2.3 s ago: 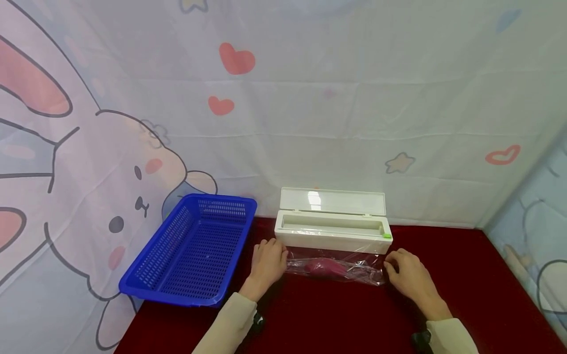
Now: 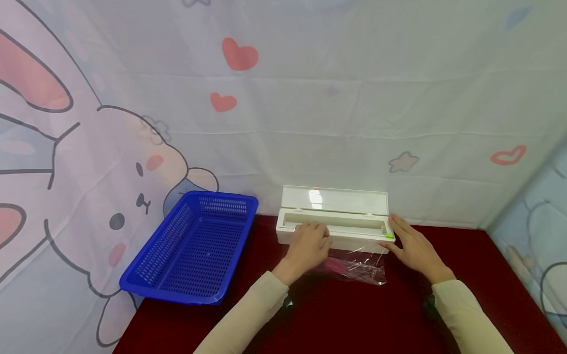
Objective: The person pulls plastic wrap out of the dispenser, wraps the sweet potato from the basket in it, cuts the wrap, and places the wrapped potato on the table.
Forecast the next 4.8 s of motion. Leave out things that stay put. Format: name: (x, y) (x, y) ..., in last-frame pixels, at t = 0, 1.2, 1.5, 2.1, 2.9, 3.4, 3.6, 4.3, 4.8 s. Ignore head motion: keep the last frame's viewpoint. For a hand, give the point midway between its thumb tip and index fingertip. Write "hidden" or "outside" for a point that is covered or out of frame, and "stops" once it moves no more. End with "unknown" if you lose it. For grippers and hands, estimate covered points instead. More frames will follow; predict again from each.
left hand: (324, 235) (349, 231) (357, 231) (375, 230) (384, 230) (382, 231) (380, 231) (376, 231) (373, 231)

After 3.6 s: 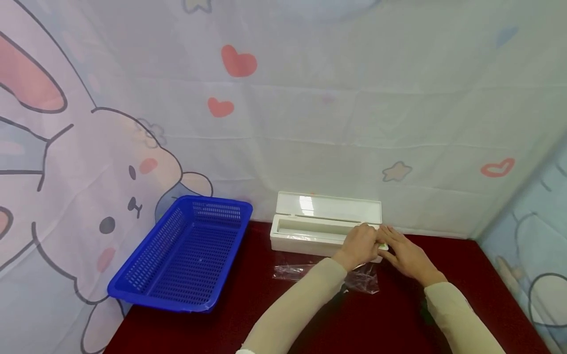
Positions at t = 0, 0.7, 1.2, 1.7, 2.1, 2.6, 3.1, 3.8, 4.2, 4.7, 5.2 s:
green slide cutter: (382, 247) (378, 246) (373, 244) (372, 243) (370, 243) (362, 242) (358, 242) (353, 241) (345, 242) (336, 239) (325, 238)
left hand: (373, 239) (368, 239) (366, 238) (364, 239) (363, 239) (355, 238) (351, 238) (347, 237) (340, 236) (331, 235) (323, 234)

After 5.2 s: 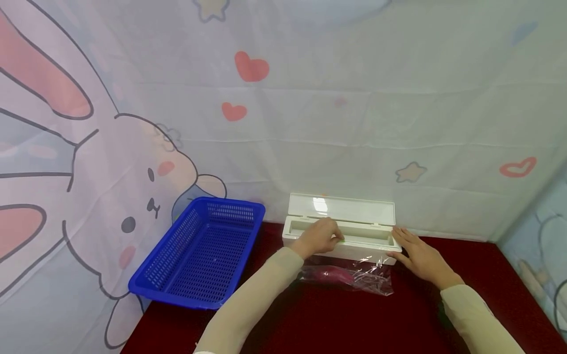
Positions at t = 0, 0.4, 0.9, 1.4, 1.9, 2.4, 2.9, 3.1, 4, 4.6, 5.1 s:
green slide cutter: (338, 240) (332, 239) (324, 238) (320, 238) (316, 237) (313, 237) hidden hidden hidden hidden hidden
left hand: (336, 236) (329, 235) (322, 234) (319, 234) (313, 233) (313, 233) (312, 233) (311, 233) (303, 232) (292, 231) (288, 231)

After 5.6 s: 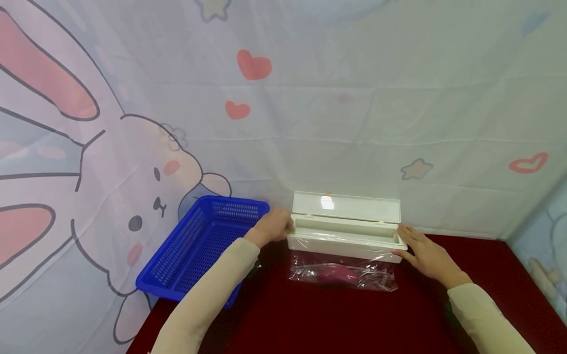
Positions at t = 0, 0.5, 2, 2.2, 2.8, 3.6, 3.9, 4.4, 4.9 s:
left hand: (284, 229) (283, 230) (298, 230) (298, 231) (299, 231) (298, 232) (297, 232) stops
right hand: (387, 237) (388, 237) (380, 243) (381, 242) (384, 243) (386, 248) stops

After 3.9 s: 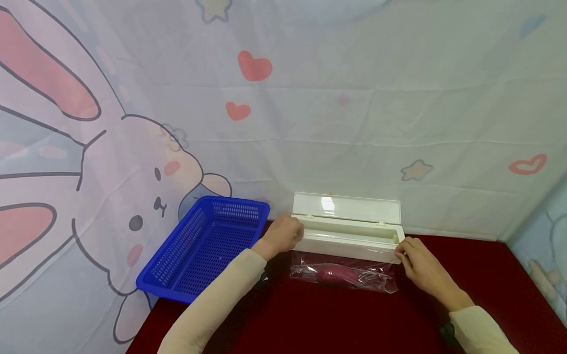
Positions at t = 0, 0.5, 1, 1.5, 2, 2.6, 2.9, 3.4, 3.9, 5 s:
clear plastic wrap sheet: (346, 266) (346, 267) (346, 270) (346, 272) (346, 274) (347, 277) stops
left hand: (297, 233) (297, 234) (295, 236) (295, 240) (295, 248) (294, 253) (294, 256) (292, 260) (294, 262) (294, 267)
right hand: (387, 250) (388, 250) (387, 252) (389, 260) (393, 268) (392, 278) (391, 283) (389, 286) (389, 289) (385, 291)

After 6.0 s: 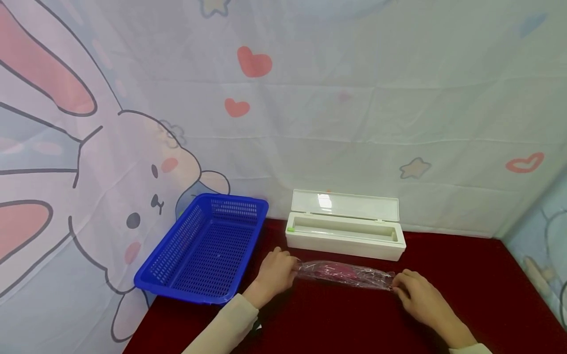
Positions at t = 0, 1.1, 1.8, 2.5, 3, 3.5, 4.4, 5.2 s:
left hand: (292, 265) (310, 259) (315, 261) (313, 262) (313, 266) (313, 269) (312, 265) (311, 264)
right hand: (385, 283) (364, 272) (354, 269) (350, 270) stops

